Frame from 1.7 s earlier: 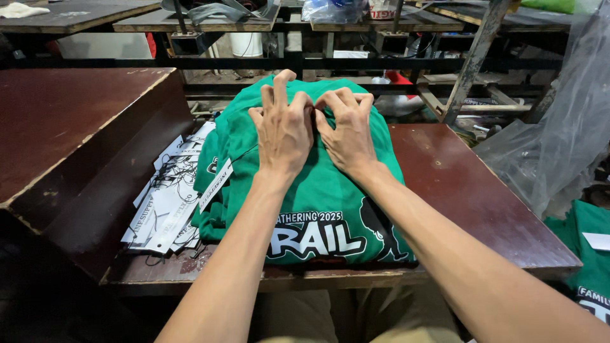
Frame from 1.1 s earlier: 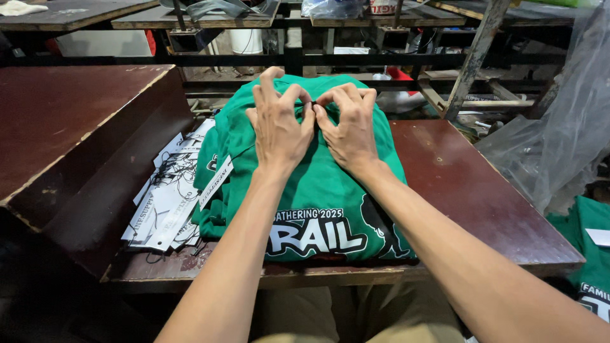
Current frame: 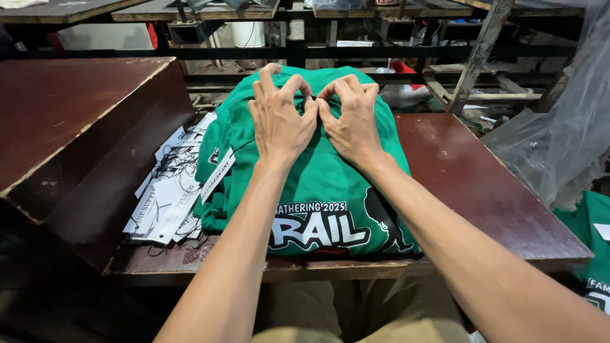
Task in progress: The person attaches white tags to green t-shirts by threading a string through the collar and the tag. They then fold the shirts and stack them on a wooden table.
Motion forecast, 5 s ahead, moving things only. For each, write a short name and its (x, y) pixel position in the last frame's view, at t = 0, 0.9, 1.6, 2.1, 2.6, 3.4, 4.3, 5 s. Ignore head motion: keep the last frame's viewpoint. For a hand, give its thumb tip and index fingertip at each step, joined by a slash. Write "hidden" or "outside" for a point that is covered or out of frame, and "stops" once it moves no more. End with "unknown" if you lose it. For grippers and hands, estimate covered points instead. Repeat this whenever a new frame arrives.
green printed t-shirt: (316, 173) (320, 176) (317, 174) (318, 174) (317, 174) (314, 173) (310, 163) (309, 172)
white hang tag with black string: (218, 174) (242, 167) (253, 137) (269, 134) (296, 129) (290, 148) stops
left hand: (311, 101)/(304, 100) (315, 103)/(306, 106) (286, 140)/(229, 108) (285, 149)/(208, 126) (286, 148)/(224, 138) (269, 138)/(221, 134) (223, 98)/(221, 89) (229, 129)/(257, 99)
right hand: (319, 100)/(321, 100) (347, 109)/(346, 110) (367, 110)/(365, 113) (387, 130)/(385, 131) (407, 148)/(407, 148) (379, 129)/(385, 141) (386, 108)/(393, 102) (353, 93)/(356, 79)

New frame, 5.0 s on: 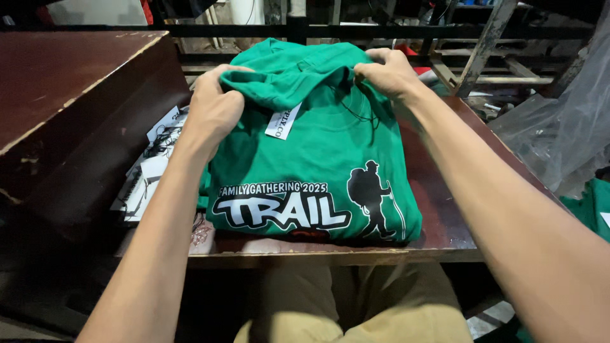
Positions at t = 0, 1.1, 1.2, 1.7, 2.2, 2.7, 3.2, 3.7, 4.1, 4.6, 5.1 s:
green printed t-shirt: (310, 155) (310, 154) (310, 155) (310, 132) (312, 133) (309, 141) (310, 142) stops
left hand: (227, 106)/(256, 75) (242, 89)/(238, 84) (238, 92)/(237, 85) (218, 37)/(217, 43) (214, 46)/(210, 60) (211, 51)/(213, 69) (211, 50)/(208, 64) (224, 67)/(225, 80) (219, 73)/(183, 70) (241, 110)/(218, 138) (235, 126)/(207, 142)
right hand: (358, 72)/(362, 58) (392, 87)/(401, 67) (393, 94)/(401, 82) (394, 49)/(401, 20) (384, 46)/(393, 40) (381, 54)/(377, 67) (389, 41)/(406, 60) (374, 60)/(380, 78) (377, 86)/(383, 99) (372, 105)/(379, 119) (377, 120)/(392, 134)

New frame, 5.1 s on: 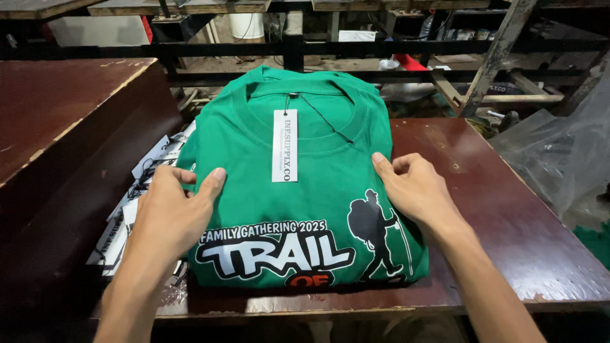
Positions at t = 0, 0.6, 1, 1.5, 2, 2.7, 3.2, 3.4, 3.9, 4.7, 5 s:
green printed t-shirt: (305, 187) (305, 189) (305, 189) (306, 186) (305, 182) (304, 187) (329, 180) (394, 171) (473, 214) (467, 220) (477, 222)
left hand: (221, 173)/(192, 187) (216, 183)/(193, 181) (228, 111)/(207, 127) (225, 107)/(200, 117) (229, 107)/(219, 107) (247, 136)/(228, 149) (237, 116)/(236, 110) (308, 101)/(300, 112) (397, 179)/(386, 157) (379, 167)/(377, 149) (396, 176)/(391, 134)
right hand: (377, 157)/(394, 168) (374, 161)/(372, 171) (368, 97)/(375, 104) (359, 87)/(374, 88) (361, 75)/(366, 92) (359, 122)/(365, 143) (387, 105)/(384, 101) (461, 106)/(450, 100) (507, 154)/(502, 158) (519, 153)/(516, 155) (509, 157)/(519, 151)

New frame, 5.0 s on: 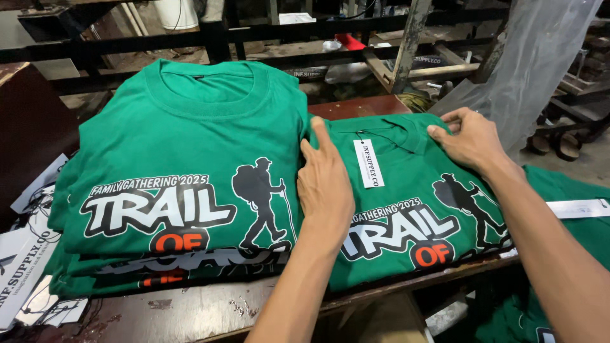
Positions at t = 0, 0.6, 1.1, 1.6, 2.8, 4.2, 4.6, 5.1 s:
green printed t-shirt: (410, 198) (405, 194) (410, 195) (411, 195) (404, 190) stops
white hang tag with black string: (368, 163) (368, 163) (368, 163) (368, 163) (368, 163) (358, 134) (347, 126) (350, 128)
left hand: (324, 165)/(312, 122) (322, 166)/(315, 151) (324, 202)/(332, 191) (350, 199)/(321, 178) (361, 162)/(341, 146) (370, 152)/(352, 137) (357, 149)/(345, 133) (375, 159)/(363, 151)
right hand: (435, 130)/(443, 122) (424, 117)/(430, 123) (447, 151)/(464, 174) (466, 134)/(474, 152) (423, 130)/(417, 125) (381, 125)/(384, 136) (369, 129)/(374, 128) (372, 143)/(377, 139)

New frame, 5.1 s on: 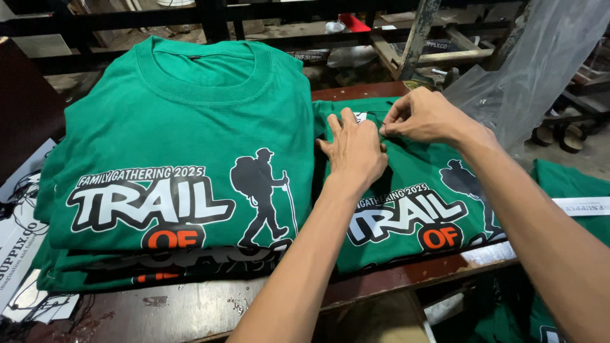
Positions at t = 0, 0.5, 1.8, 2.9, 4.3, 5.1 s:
left hand: (382, 150)/(369, 142) (378, 135)/(367, 130) (320, 122)/(324, 96) (360, 122)/(340, 109) (373, 122)/(347, 103) (409, 153)/(365, 116)
right hand: (380, 134)/(385, 130) (376, 120)/(386, 138) (431, 104)/(438, 92) (430, 93)/(436, 79) (392, 112)/(400, 98) (404, 103)/(402, 99)

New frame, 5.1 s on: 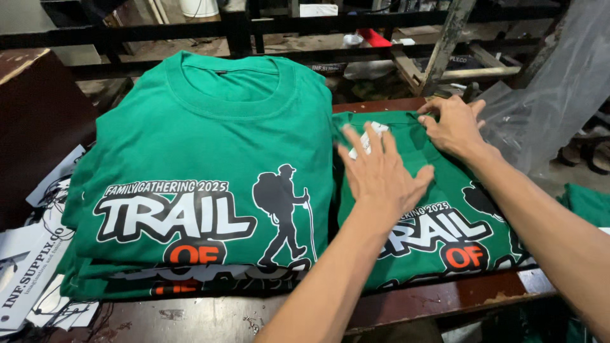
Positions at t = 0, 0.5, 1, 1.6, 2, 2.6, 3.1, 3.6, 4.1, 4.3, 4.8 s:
left hand: (430, 172)/(384, 132) (451, 158)/(409, 120) (440, 156)/(417, 125) (375, 121)/(346, 100) (384, 141)/(350, 120) (402, 159)/(354, 126) (421, 197)/(366, 165) (428, 220)/(364, 175) (428, 220)/(360, 180) (413, 221)/(365, 180) (403, 244)/(374, 219)
right hand: (423, 119)/(422, 115) (463, 111)/(453, 104) (451, 125)/(443, 113) (436, 127)/(433, 114) (406, 135)/(412, 117) (401, 142)/(434, 116) (420, 181)/(437, 151) (452, 191)/(466, 155) (438, 195)/(459, 160) (381, 151)/(379, 131) (291, 97)/(282, 111)

